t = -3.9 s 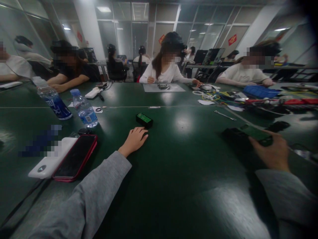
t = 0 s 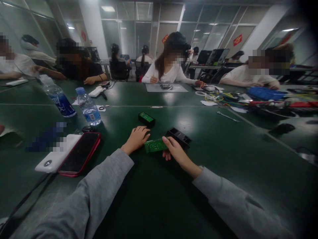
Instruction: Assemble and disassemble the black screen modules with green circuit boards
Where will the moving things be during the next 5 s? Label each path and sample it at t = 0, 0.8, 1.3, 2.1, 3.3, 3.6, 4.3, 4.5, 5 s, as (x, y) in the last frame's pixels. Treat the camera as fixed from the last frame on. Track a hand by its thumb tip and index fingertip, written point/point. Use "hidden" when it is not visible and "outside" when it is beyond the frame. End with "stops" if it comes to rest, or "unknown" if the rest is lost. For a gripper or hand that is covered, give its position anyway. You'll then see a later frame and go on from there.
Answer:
black plastic module casing: (179, 137) (179, 137) (177, 136) (157, 144) (175, 120) stops
green circuit board with small screen: (146, 117) (146, 117) (146, 117) (146, 117) (156, 124) (148, 124) (149, 127) stops
black plastic module casing: (146, 120) (146, 120) (146, 120) (146, 120) (154, 127) (148, 127) (149, 128) (149, 128) (159, 122)
left hand: (149, 135)/(150, 131) (147, 136)/(150, 131) (148, 135)/(150, 131) (146, 134)/(150, 130) (140, 126)/(139, 121) (140, 127)/(140, 122) (137, 127)/(140, 122) (138, 127)/(141, 123) (139, 128)/(142, 124)
right hand: (163, 138)/(162, 143) (161, 152)/(158, 143) (176, 139)/(180, 129) (158, 154)/(157, 139) (156, 127)/(159, 125) (153, 132)/(152, 126) (150, 135)/(150, 124) (150, 135)/(150, 124) (160, 126)/(161, 118)

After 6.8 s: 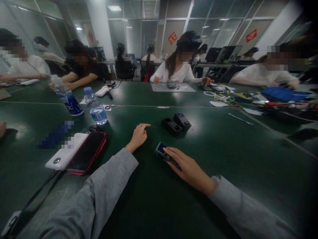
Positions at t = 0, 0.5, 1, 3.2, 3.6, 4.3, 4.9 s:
black plastic module casing: (182, 121) (182, 121) (182, 121) (182, 121) (182, 121) (181, 122) (175, 128)
black plastic module casing: (171, 126) (171, 126) (171, 126) (207, 161) (149, 141) (152, 142) (149, 134)
left hand: (144, 131)/(150, 126) (145, 132)/(151, 128) (145, 131)/(151, 128) (149, 126)/(151, 126) (133, 117)/(143, 119) (146, 144)/(155, 131) (149, 133)/(149, 122)

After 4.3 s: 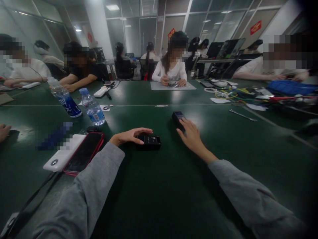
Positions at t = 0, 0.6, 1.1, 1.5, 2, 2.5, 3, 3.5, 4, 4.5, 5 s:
black plastic module casing: (179, 120) (173, 127) (170, 128) (169, 128) (166, 128) (170, 129) (163, 133) (168, 129) (165, 130) (165, 130) (171, 127)
black plastic module casing: (149, 141) (146, 133) (146, 127) (146, 128) (144, 129) (141, 130) (144, 131) stops
left hand: (143, 144)/(152, 131) (146, 132)/(146, 121) (141, 125)/(142, 119) (142, 125)/(143, 120) (142, 126)/(144, 119) (141, 126)/(143, 118) (146, 125)/(149, 121) stops
right hand: (179, 130)/(180, 120) (175, 133)/(174, 126) (171, 138)/(170, 132) (172, 137)/(171, 125) (171, 139)/(169, 126) (174, 133)/(176, 124) (171, 137)/(170, 126) (174, 133)/(174, 124) (173, 134)/(172, 124) (171, 135)/(173, 126) (173, 133)/(177, 125)

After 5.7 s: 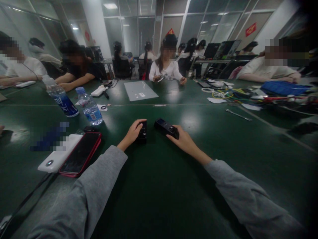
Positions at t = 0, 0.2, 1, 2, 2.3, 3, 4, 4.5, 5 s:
green circuit board with small screen: hidden hidden (163, 128) (172, 124) stops
black plastic module casing: (166, 129) (166, 129) (177, 124) (181, 122) stops
black plastic module casing: (143, 131) (142, 131) (142, 131) (143, 131) (144, 135) (154, 129) (151, 131) stops
left hand: (142, 124)/(146, 120) (142, 124)/(146, 121) (142, 124)/(146, 120) (141, 122)/(146, 120) (140, 122)/(143, 117) (139, 121)/(134, 125) (141, 123)/(131, 129) stops
right hand: (168, 136)/(171, 126) (168, 136)/(170, 123) (176, 129)/(182, 122) (170, 133)/(171, 123) (144, 147)/(146, 130) (154, 133)/(155, 123) (158, 131)/(159, 139) (160, 129)/(154, 128) (154, 132)/(149, 130)

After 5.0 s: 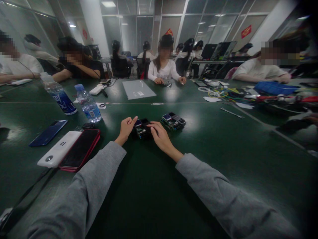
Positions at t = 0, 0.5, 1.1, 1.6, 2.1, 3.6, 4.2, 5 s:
left hand: (137, 118)/(129, 125) (136, 117)/(132, 125) (136, 118)/(128, 125) (136, 118)/(128, 125) (134, 116)/(130, 124) (135, 118)/(128, 125) (132, 117)/(123, 123) (132, 124)/(122, 124)
right hand: (152, 128)/(148, 126) (158, 129)/(152, 130) (160, 134)/(159, 137) (161, 132)/(159, 135) (161, 132)/(160, 135) (161, 132)/(160, 135) (161, 132)/(160, 135) (159, 130)/(165, 132)

